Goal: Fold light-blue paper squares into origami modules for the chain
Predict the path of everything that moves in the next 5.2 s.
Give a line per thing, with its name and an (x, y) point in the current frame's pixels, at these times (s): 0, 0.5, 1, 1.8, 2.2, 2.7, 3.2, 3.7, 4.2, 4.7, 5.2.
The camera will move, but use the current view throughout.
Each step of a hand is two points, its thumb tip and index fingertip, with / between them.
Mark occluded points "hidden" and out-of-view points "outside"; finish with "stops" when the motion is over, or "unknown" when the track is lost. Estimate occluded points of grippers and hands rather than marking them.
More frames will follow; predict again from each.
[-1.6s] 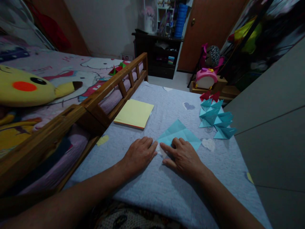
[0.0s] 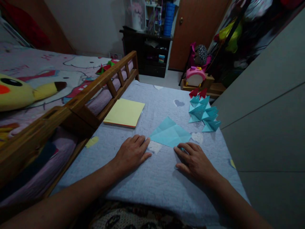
left hand: (149, 152)/(149, 140) (148, 151)/(149, 142) (152, 149)/(158, 137) (155, 144)/(163, 145) (148, 141)/(157, 142) (151, 145)/(149, 148) (148, 145)/(148, 145) (148, 144)/(148, 145) (147, 142)/(147, 144) (147, 141)/(146, 143) (159, 155)/(165, 149)
right hand: (176, 163)/(173, 149) (187, 165)/(183, 152) (179, 147)/(181, 144) (173, 153)/(171, 144) (177, 152)/(173, 151) (172, 156)/(168, 156) (174, 150)/(172, 152) (173, 143)/(178, 149) (172, 144)/(174, 146) (173, 143)/(174, 135) (173, 142)/(174, 135)

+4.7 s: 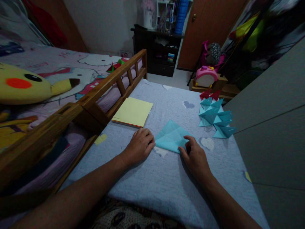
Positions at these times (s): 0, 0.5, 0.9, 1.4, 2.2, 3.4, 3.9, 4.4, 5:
left hand: (154, 143)/(153, 145) (166, 159)/(173, 154) (169, 174)/(170, 154) (168, 176)/(170, 154) (167, 173)/(170, 153) stops
right hand: (182, 147)/(183, 139) (181, 147)/(183, 138) (182, 146)/(183, 138) (182, 146)/(184, 138) (184, 145)/(185, 137) (185, 145)/(182, 143) (179, 149)/(180, 148) (176, 154)/(172, 151) (169, 160)/(169, 148)

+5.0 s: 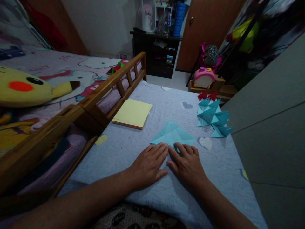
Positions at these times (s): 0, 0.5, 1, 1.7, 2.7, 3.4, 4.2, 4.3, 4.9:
left hand: (166, 170)/(169, 151) (154, 148)/(155, 144) (153, 142)/(152, 144) (152, 141)/(152, 144) (144, 142)/(148, 140) (157, 162)/(156, 145) (150, 158)/(147, 139) (151, 160)/(152, 142) (153, 162)/(152, 142)
right hand: (168, 160)/(168, 148) (164, 164)/(163, 147) (161, 164)/(163, 153) (159, 165)/(158, 147) stops

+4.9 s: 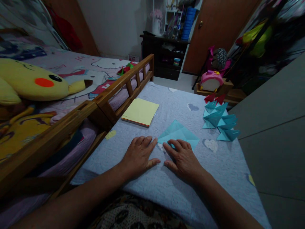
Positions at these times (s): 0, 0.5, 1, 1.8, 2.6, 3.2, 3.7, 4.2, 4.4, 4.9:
light-blue paper square: (177, 134) (177, 135) (177, 134) (176, 134) (178, 137) (178, 137) (184, 136) (182, 135) (180, 138) (177, 139)
left hand: (158, 160)/(158, 140) (167, 165)/(169, 147) (168, 167)/(171, 148) (165, 164)/(168, 148) (164, 164)/(168, 149) (165, 157)/(170, 145) (172, 149)/(179, 150) (161, 142)/(169, 143) (160, 142)/(170, 137) (159, 144)/(160, 147)
right hand: (164, 161)/(163, 145) (168, 166)/(167, 146) (175, 161)/(174, 143) (173, 167)/(171, 148) (198, 171)/(193, 156) (188, 152)/(189, 151) (188, 155)/(186, 152) (195, 154)/(190, 152) (191, 154)/(187, 155) (184, 158)/(181, 160)

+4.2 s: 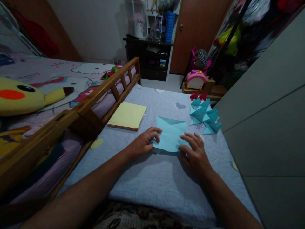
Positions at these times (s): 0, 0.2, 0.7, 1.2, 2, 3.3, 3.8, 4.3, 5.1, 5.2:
light-blue paper square: (170, 134) (168, 137) (166, 138) stops
left hand: (150, 144)/(158, 144) (150, 143)/(159, 137) (149, 146)/(150, 149) (147, 147)/(149, 148) (148, 144)/(147, 145) (159, 166)/(162, 150) stops
right hand: (183, 150)/(179, 150) (180, 151)/(176, 152) (173, 156)/(170, 158) (174, 146)/(175, 149) (173, 145)/(174, 138) (174, 145)/(174, 145) (175, 144)/(174, 145) (175, 144)/(176, 140) stops

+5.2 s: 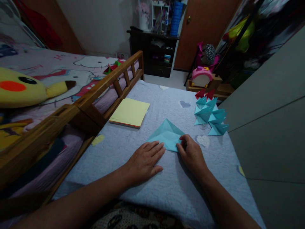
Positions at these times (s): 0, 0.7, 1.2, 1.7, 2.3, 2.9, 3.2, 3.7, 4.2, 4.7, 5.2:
left hand: (161, 167)/(166, 150) (162, 167)/(166, 150) (161, 167)/(165, 150) (148, 152)/(152, 142) (149, 142)/(148, 143) (150, 142)/(148, 143) (149, 141)/(148, 143) (147, 141)/(146, 143) (147, 140)/(146, 143) (145, 140)/(145, 142) (146, 154)/(152, 146)
right hand: (179, 144)/(179, 141) (168, 156)/(165, 151) (166, 159)/(164, 148) (162, 162)/(161, 149) (161, 161)/(162, 147) (155, 174)/(155, 150) (156, 171)/(155, 149) (156, 171)/(155, 148) (157, 169)/(155, 147) (153, 165)/(152, 146) (150, 165)/(151, 146)

